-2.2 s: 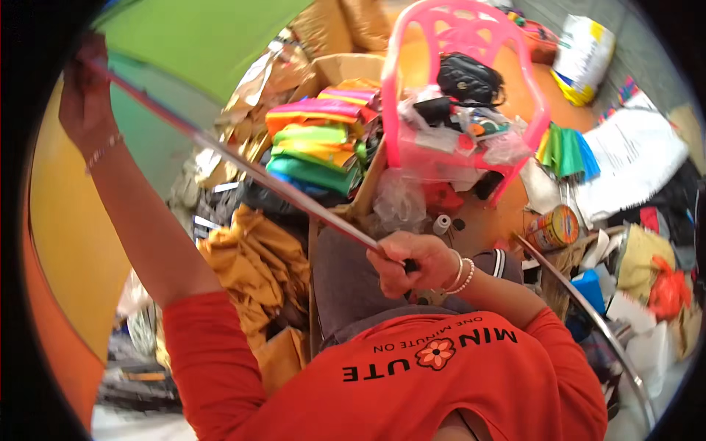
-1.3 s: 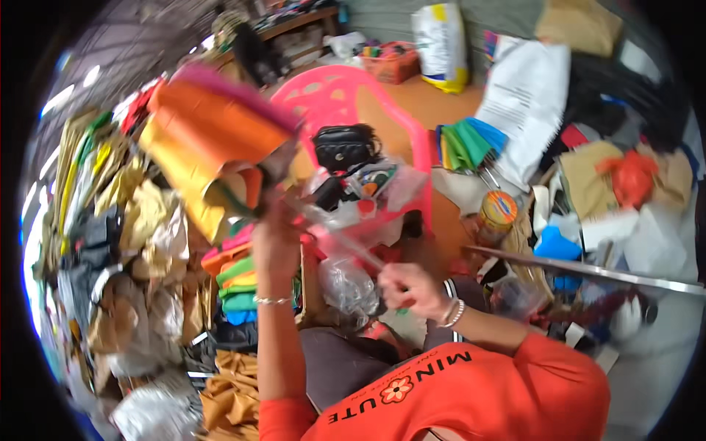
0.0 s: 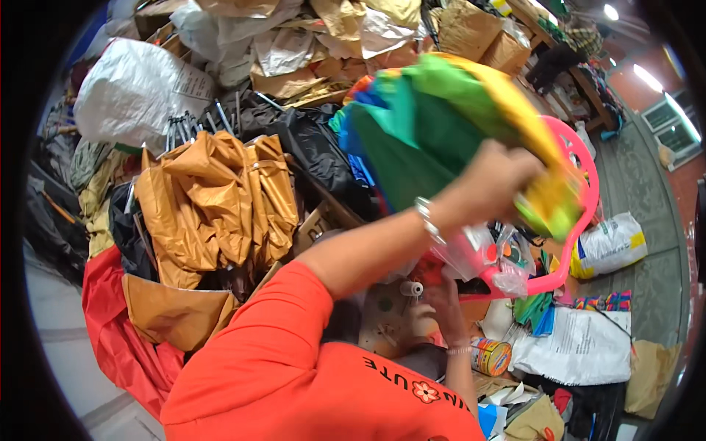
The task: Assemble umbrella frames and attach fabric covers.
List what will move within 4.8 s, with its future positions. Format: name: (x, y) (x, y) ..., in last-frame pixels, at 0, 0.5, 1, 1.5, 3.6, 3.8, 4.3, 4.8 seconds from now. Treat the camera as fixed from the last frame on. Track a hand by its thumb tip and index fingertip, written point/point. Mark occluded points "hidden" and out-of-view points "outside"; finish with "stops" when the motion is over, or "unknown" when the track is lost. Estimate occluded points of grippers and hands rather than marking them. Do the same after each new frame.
rainbow umbrella with silver lining: (452, 138) (517, 225) (513, 285) (461, 241) (264, 108) (262, 107) (544, 156) (438, 291)
left hand: (531, 192)/(533, 189) (493, 185)/(498, 205) (529, 253)/(542, 239) (522, 182)/(547, 174) (231, 157)/(227, 144) (235, 131)/(229, 130) (498, 58)/(509, 51) (485, 170)/(526, 127)
right hand: (436, 300)/(437, 285) (534, 275)/(539, 256) (497, 253)/(503, 238) (624, 285)/(609, 267) (407, 333)/(404, 322) (408, 333)/(404, 321) (626, 231)/(647, 189) (513, 290)/(511, 278)

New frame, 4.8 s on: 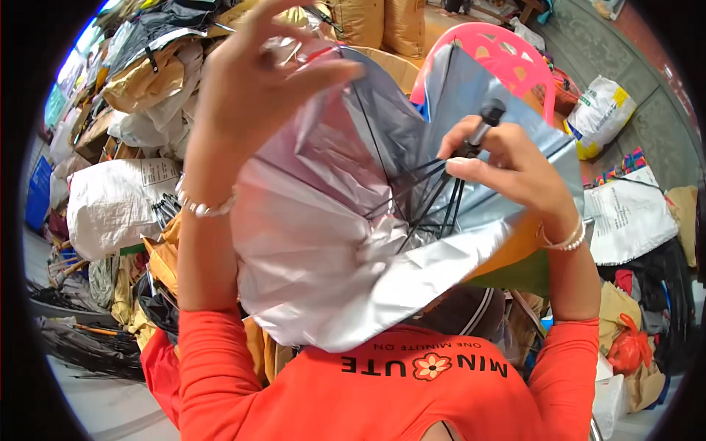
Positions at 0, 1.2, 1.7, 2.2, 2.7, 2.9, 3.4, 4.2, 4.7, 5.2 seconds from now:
rainbow umbrella with silver lining: (386, 209) (333, 239) (341, 265) (365, 243) (381, 245) (378, 233) (358, 241) (349, 241) (331, 228) (335, 233)
thread snips: hidden hidden (298, 179) (439, 116) (447, 157) (483, 168) hidden hidden (427, 140) (349, 174)
left hand: (343, 94)/(347, 44) (309, 171)/(305, 161) (344, 188)/(342, 168) (388, 192)/(392, 170) (370, 173)/(382, 160) (359, 174)/(372, 160) (361, 178)/(375, 164) (303, 176)/(304, 157) (297, 180)/(298, 163) (309, 180)/(305, 166)
right hand: (456, 173)/(450, 164) (407, 188)/(396, 179) (323, 192)/(307, 170) (475, 76)/(431, 81) (429, 152)/(417, 144) (480, 140)/(475, 127) (416, 181)/(399, 165) (403, 174)/(393, 171) (429, 136)/(421, 120) (345, 183)/(335, 186)

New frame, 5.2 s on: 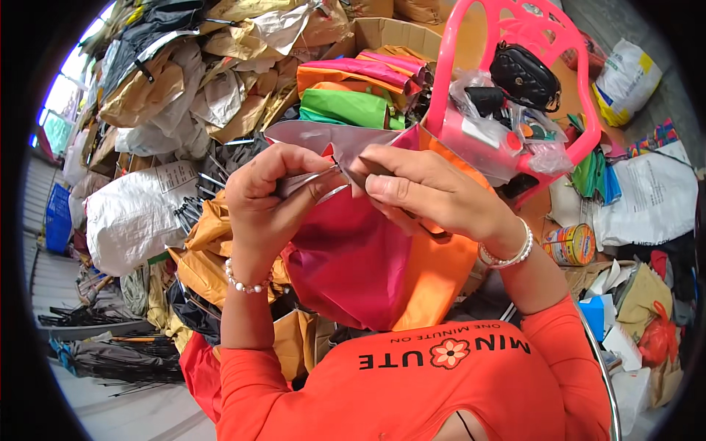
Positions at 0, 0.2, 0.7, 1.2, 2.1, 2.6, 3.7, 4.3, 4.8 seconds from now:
rainbow umbrella with silver lining: (370, 248) (376, 246) (378, 246) (381, 249) (382, 258) (384, 254) (393, 236) (368, 229) (380, 114)
thread snips: (381, 176) (375, 168) (376, 169) (392, 167) (397, 189) (400, 182) hidden hidden hidden
left hand: (332, 184)/(325, 170) (335, 183)/(329, 169) (339, 182)/(332, 167) (364, 194)/(367, 185) (353, 195)/(345, 190) (362, 193)/(353, 187) (323, 242)/(276, 245) (345, 311)/(285, 297) (158, 213)/(150, 212)
right hand: (377, 190)/(365, 192) (375, 182)/(362, 178) (380, 185)/(366, 178) (410, 162)/(388, 149) (405, 207)/(389, 194) (408, 201)/(394, 183) (437, 117)/(432, 114) (398, 164)/(400, 162) (515, 41)/(512, 37)

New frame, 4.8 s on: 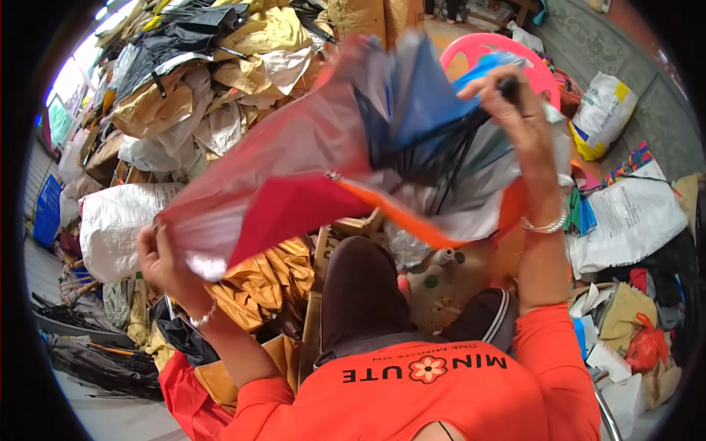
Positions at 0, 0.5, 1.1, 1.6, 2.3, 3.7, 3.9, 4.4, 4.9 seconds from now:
rainbow umbrella with silver lining: (375, 154) (375, 191) (345, 221) (396, 212) (355, 268) (344, 271) (352, 270) (342, 264) (377, 268)
thread snips: hidden (569, 104) (556, 114) (587, 113) hidden (191, 213) hidden hidden hidden
left hand: (169, 219)/(161, 216) (246, 156)/(220, 121) (216, 163)/(205, 150) (251, 267)/(247, 250) (405, 254)/(406, 224) (213, 192)/(216, 174) (257, 187)/(253, 169) (264, 209)/(269, 213) (350, 234)/(352, 234)
right hand: (479, 96)/(477, 93) (535, 89)/(532, 77) (536, 99)/(526, 94) (571, 93)/(558, 89) (382, 148)/(374, 152) (357, 253)/(354, 247) (347, 240)/(341, 230) (502, 244)/(504, 241) (653, 382)/(652, 386)

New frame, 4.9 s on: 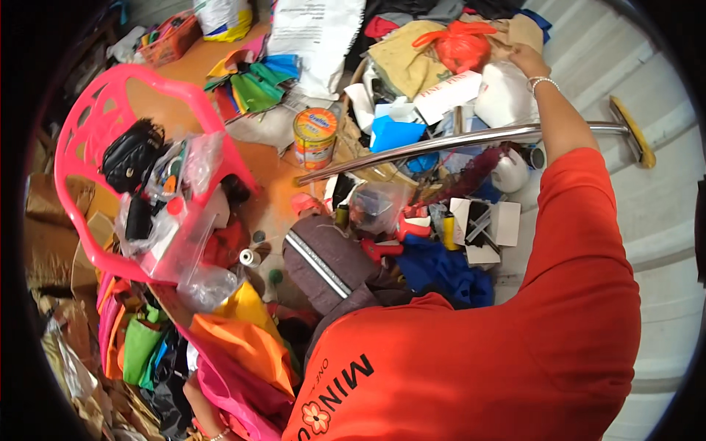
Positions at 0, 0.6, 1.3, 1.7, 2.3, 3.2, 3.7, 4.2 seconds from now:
rainbow umbrella with silver lining: (243, 358) (234, 366) (233, 397) (247, 403) outside outside outside outside
left hand: (207, 382)/(209, 377) (201, 383)/(200, 376) (236, 404)/(227, 395) (259, 386)/(252, 381) outside outside outside outside
right hand: (511, 55)/(514, 57) (528, 82)/(529, 82) outside (178, 395)/(174, 374) (185, 420)/(169, 418) (158, 418)/(159, 422) (180, 433)/(185, 431) (176, 421)/(166, 421)

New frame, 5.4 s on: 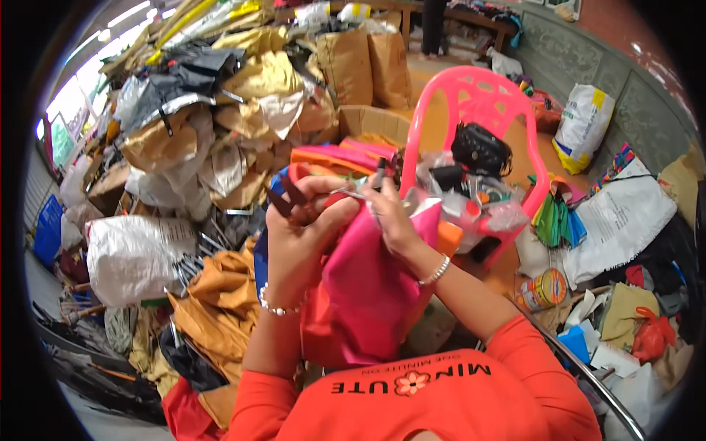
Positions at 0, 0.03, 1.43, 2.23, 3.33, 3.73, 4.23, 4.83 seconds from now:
rainbow umbrella with silver lining: (364, 276) (360, 278) (355, 289) (351, 296) (355, 285) (359, 278) (362, 273) (362, 284)
thread snips: (292, 202) (302, 210) (293, 233) (301, 235) (307, 224) (303, 230) (300, 208) (318, 213)
left hand: (343, 210)/(334, 192) (351, 217)/(341, 200) (345, 246)/(343, 225) (360, 242)/(350, 229) (354, 236)/(355, 224) (353, 233)/(353, 214) (343, 225)/(346, 215) (360, 222)/(361, 213)
right hand: (369, 194)/(368, 193) (366, 200)/(366, 200) (382, 230)/(375, 224) (389, 233)/(373, 227) (379, 230)/(372, 208) (383, 224)/(379, 190) (441, 222)/(434, 193) (384, 213)/(363, 200)

